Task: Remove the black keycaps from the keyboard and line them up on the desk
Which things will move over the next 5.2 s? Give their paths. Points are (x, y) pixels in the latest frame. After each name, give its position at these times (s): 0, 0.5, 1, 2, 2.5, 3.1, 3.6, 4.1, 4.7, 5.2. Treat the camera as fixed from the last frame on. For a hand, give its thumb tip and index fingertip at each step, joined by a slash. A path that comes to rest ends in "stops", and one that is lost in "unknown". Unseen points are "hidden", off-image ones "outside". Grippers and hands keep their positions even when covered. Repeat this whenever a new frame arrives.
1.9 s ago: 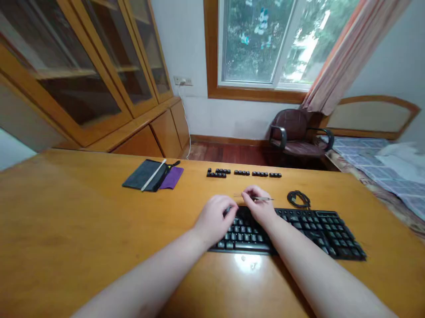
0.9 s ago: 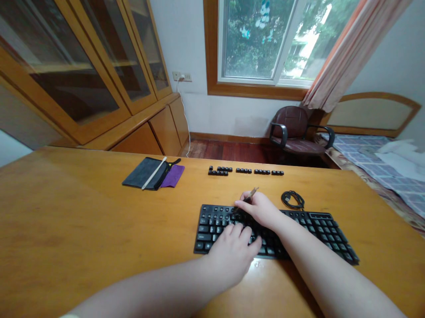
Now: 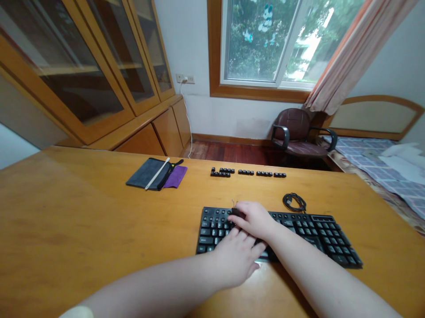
wire keycap puller: (236, 211) (239, 212) (252, 197) (253, 192) (253, 191) (252, 193) (253, 198) stops
black keycap: hidden hidden (240, 215) (237, 204) (236, 203) (234, 201) (234, 203) (234, 203) (234, 198) (233, 198)
left hand: (263, 268)/(268, 240) (264, 270)/(268, 240) (265, 270)/(271, 238) (237, 209)/(239, 201) (236, 208)/(239, 197) (233, 206)/(234, 199) (233, 207)/(235, 201) (234, 208)/(234, 202) (237, 205)/(233, 195) (234, 203)/(233, 198)
right hand: (229, 217)/(235, 219) (236, 217)/(233, 218) (250, 199)/(246, 204) (251, 191)/(249, 195) (251, 187)/(250, 193) (251, 189)/(250, 195) (238, 207)/(239, 200) (240, 204)/(241, 200) (243, 198)/(242, 196) (242, 197)/(240, 200)

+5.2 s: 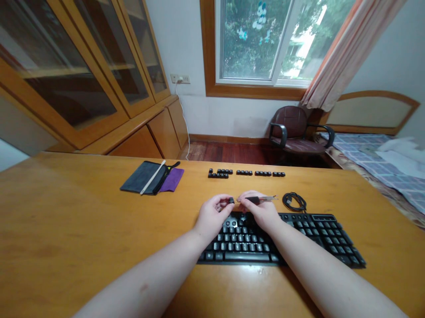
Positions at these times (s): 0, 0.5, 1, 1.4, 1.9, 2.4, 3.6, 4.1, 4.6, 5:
wire keycap puller: (253, 201) (249, 204) (249, 206) (248, 206) (255, 201) (248, 205) (240, 173) stops
black keycap: (231, 201) (230, 200) (227, 199) (229, 199) (227, 197) (234, 203) (232, 177) stops
left hand: (233, 205)/(232, 200) (232, 206)/(232, 198) (226, 197)/(229, 194) (232, 202)/(233, 196) (230, 200)/(229, 193) (233, 205)/(231, 203) stops
right hand: (241, 199)/(239, 203) (238, 206)/(233, 205) (237, 208)/(233, 208) (237, 207)/(234, 206) (245, 199)/(240, 202) (237, 207)/(232, 202) (235, 180)/(235, 176) stops

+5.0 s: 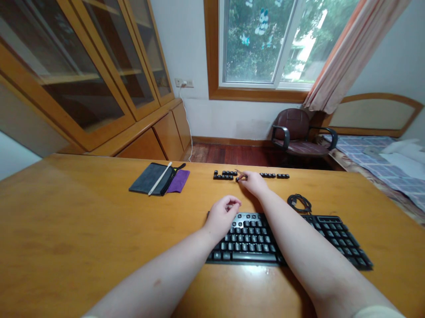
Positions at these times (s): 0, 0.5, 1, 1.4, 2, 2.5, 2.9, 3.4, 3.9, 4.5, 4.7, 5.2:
wire keycap puller: (242, 177) (241, 176) (236, 176) (236, 177) (235, 178) (238, 178) (239, 179) (241, 178) (239, 176) (238, 176) (238, 176) (259, 170)
right hand: (240, 181)/(240, 180) (239, 179)/(238, 176) (238, 180)/(237, 176) (240, 180)/(238, 178) (240, 180)/(239, 179) (238, 181)/(239, 178) (240, 181)/(240, 180) (239, 181)/(240, 179) (238, 179)/(238, 177) (237, 179)/(236, 177) (237, 179)/(236, 177) (253, 166)/(251, 170)

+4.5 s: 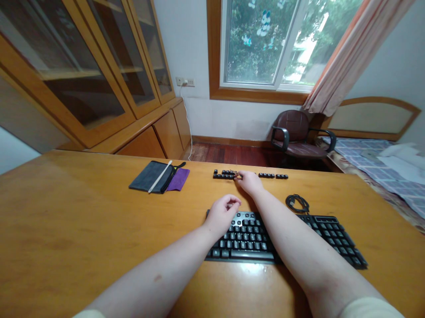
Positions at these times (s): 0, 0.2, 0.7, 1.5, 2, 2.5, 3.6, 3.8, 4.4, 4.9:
wire keycap puller: (238, 176) (238, 176) (259, 170) (262, 199) (254, 207) (253, 212) (262, 198) (261, 197) (260, 199) (258, 207)
left hand: (238, 204)/(240, 205) (238, 203)/(240, 204) (239, 206)/(241, 206) (263, 256)/(262, 226) (263, 255)/(258, 223) (263, 255)/(258, 223) (242, 214)/(245, 208) (242, 213)/(244, 207) (242, 213)/(244, 206) (239, 208)/(244, 207)
right hand: (236, 179)/(236, 177) (237, 178)/(236, 177) (253, 166)/(250, 169) (252, 200)/(252, 207) (241, 213)/(244, 217) (242, 223)/(242, 224) (252, 199)/(248, 203) (250, 200)/(247, 204) (249, 204)/(244, 207) (248, 212)/(244, 211)

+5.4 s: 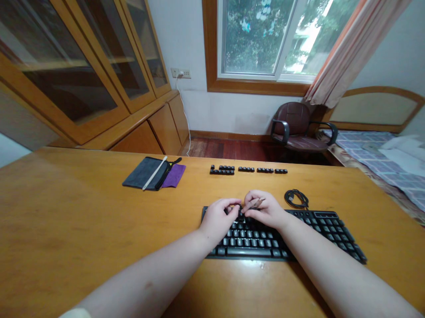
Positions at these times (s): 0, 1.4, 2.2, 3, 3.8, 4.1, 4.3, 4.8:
wire keycap puller: (254, 206) (258, 152) (246, 168) (244, 168) (245, 168) (244, 168) (244, 168) (250, 160)
black keycap: (240, 210) (246, 154) (237, 174) stops
left hand: (237, 207)/(240, 203) (233, 204)/(232, 191) (233, 205)/(233, 192) (233, 205)/(233, 191) (234, 205)/(232, 192) (233, 206)/(233, 192) (233, 205)/(233, 192) (238, 209)/(242, 207)
right hand: (246, 215)/(242, 215) (248, 152)/(249, 151) (240, 175)/(240, 172) (239, 175)/(239, 172) (239, 175)/(239, 172) (239, 175)/(239, 172) (239, 174)/(239, 172) (243, 158)/(242, 161)

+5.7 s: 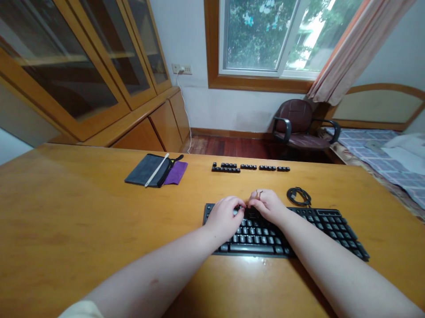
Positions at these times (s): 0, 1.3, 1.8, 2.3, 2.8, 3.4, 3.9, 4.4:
wire keycap puller: (256, 198) (271, 190) (263, 192) (262, 192) (261, 192) (258, 195) (257, 199) (257, 200)
black keycap: hidden (254, 202) (245, 204) (243, 202) (241, 203) (238, 202) (236, 197) (235, 196)
left hand: (242, 210)/(246, 209) (244, 212)/(248, 206) (245, 209)/(245, 202) (242, 207)/(244, 200) (242, 208)/(244, 201) (241, 206)/(244, 199) (234, 198)/(239, 194) (232, 197)/(235, 192)
right hand: (249, 200)/(249, 210) (267, 182)/(261, 193) (258, 188)/(252, 196) (249, 194)/(246, 200) (252, 193)/(247, 200) (249, 197)/(245, 202) (244, 202)/(240, 200) (248, 200)/(248, 209)

